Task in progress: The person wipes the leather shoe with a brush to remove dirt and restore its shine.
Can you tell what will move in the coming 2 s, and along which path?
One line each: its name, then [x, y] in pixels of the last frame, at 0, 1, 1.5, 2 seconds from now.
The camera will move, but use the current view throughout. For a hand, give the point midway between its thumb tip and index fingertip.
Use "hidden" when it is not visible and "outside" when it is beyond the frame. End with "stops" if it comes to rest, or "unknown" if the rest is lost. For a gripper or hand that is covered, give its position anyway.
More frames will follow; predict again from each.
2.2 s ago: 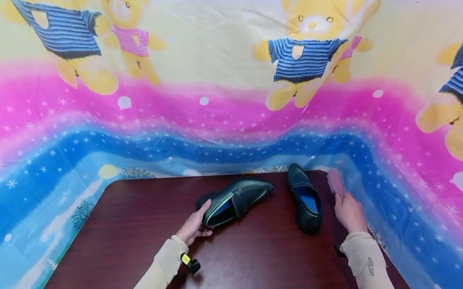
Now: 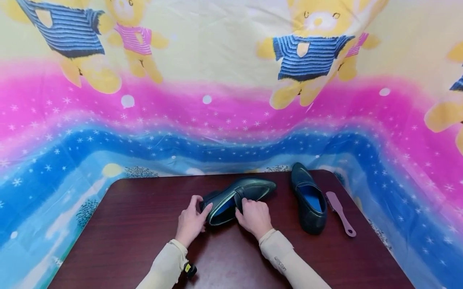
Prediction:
black leather loafer: [238, 199] [261, 200] [278, 198] [282, 198]
left hand: [210, 203] [253, 212] [275, 222] [282, 226]
right hand: [243, 210] [269, 187] [286, 185] [290, 186]

